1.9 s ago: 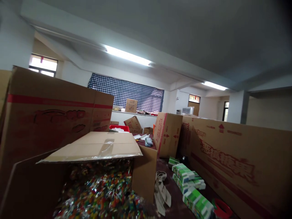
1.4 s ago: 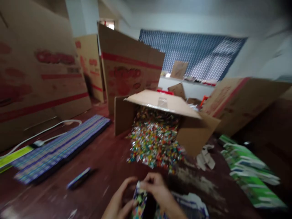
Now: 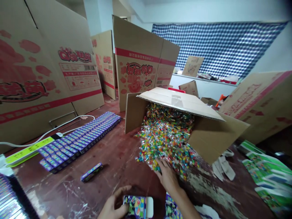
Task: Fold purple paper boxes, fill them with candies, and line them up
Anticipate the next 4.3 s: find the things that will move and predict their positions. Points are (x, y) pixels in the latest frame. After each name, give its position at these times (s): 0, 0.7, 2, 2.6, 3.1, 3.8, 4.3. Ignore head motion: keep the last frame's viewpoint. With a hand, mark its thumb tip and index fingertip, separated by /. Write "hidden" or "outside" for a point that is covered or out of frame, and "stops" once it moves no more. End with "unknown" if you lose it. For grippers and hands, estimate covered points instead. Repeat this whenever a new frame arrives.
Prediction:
purple paper candy box: (137, 207) (138, 192) (145, 210) (146, 211) (141, 206) (97, 172) (98, 166)
left hand: (131, 204)/(130, 192) (137, 199)/(135, 198) (148, 205)/(145, 193) (146, 210)/(144, 191) (141, 200)/(142, 187) (98, 173)/(95, 173) (100, 170)/(101, 159)
right hand: (159, 170)/(156, 159) (161, 166)/(160, 166) (151, 193)/(151, 194) (147, 192)/(151, 195) outside/(144, 185) (157, 200)/(158, 176) (172, 202)/(173, 182)

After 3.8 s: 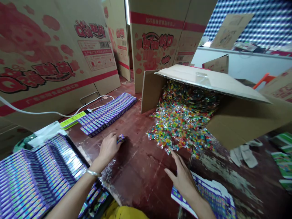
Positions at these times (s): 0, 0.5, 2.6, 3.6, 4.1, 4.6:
purple paper candy box: (177, 192) (177, 192) hidden hidden hidden (173, 186)
left hand: (121, 141)/(118, 141) (122, 139)/(122, 131) unknown
right hand: (169, 167)/(171, 150) (183, 171)/(185, 158) unknown

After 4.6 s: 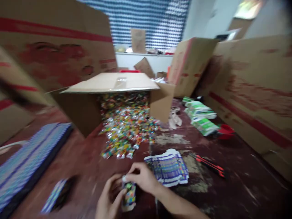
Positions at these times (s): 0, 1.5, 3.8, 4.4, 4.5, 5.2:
purple paper candy box: (129, 193) (121, 182) (126, 183) (121, 186) (120, 187) (61, 189)
right hand: (123, 180)/(127, 178) (127, 156)/(126, 154) (118, 174)/(124, 173) (125, 202)/(116, 174) (124, 200)/(115, 174) (137, 176)/(134, 159)

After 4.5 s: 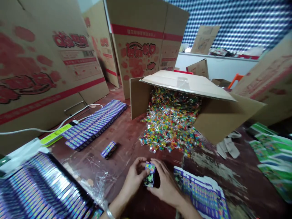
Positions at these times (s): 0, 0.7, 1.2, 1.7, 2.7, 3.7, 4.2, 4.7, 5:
purple paper candy box: (149, 174) (113, 145) (111, 151) stops
purple paper candy box: (178, 178) (178, 178) (178, 178) (187, 188) (174, 186) hidden hidden outside (149, 204)
left hand: (149, 170)/(147, 162) (114, 147)/(112, 145) (146, 169)/(142, 154) (175, 196)/(172, 172) (166, 187)/(172, 180) (133, 169)/(135, 161) (101, 183)/(112, 163) (150, 197)/(150, 175) (154, 187)/(155, 167)
right hand: (151, 189)/(150, 161) (167, 177)/(168, 159) (180, 170)/(178, 165) (181, 168)/(181, 171) (169, 183)/(168, 179) unknown

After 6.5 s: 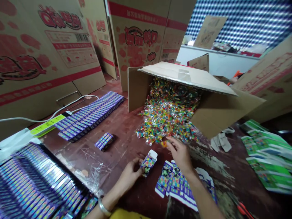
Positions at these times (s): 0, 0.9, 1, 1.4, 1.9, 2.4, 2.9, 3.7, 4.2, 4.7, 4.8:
purple paper candy box: (148, 163) (154, 166) (154, 169) (154, 172) (153, 172) (149, 168) (109, 140) (110, 145) stops
purple paper candy box: (164, 179) (164, 179) (164, 179) (164, 179) (164, 179) (164, 179) (164, 179) (170, 177) (164, 165) (159, 165) (159, 168)
left hand: (145, 169)/(145, 168) (155, 169)/(153, 159) (156, 172)/(152, 163) (153, 170)/(150, 158) (153, 173)/(153, 158) (150, 166)/(148, 156) (111, 143)/(108, 142) (164, 190)/(160, 169) (162, 173)/(164, 162) (154, 166)/(156, 164) (154, 165)/(155, 165)
right hand: (169, 143)/(167, 139) (157, 161)/(155, 158) (157, 161)/(155, 164) (154, 159)/(156, 161) (154, 158)/(157, 162) (150, 180)/(151, 156) (155, 170)/(159, 150) (172, 165)/(172, 165) (167, 167)/(163, 160) (159, 167)/(160, 164) (159, 166)/(161, 173)

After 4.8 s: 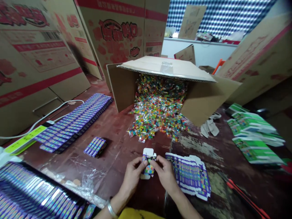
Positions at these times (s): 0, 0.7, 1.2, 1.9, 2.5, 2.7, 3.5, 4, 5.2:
purple paper candy box: (148, 164) (144, 175) (138, 182) (144, 177) (138, 174) (132, 161) (140, 159) (142, 161) (137, 168)
left hand: (148, 161)/(149, 161) (150, 171)/(149, 162) (146, 175)/(144, 162) (147, 173)/(150, 156) (140, 167)/(136, 162) (133, 165)/(131, 157) (143, 163)/(143, 159) (145, 164)/(144, 153) (141, 168)/(140, 155)
right hand: (152, 161)/(154, 168) (154, 163)/(154, 164) (148, 164)/(150, 163) (151, 158)/(156, 165) (147, 177)/(145, 150) (151, 144)/(151, 136) (147, 149)/(146, 152) (148, 159)/(147, 152) (144, 161)/(144, 159)

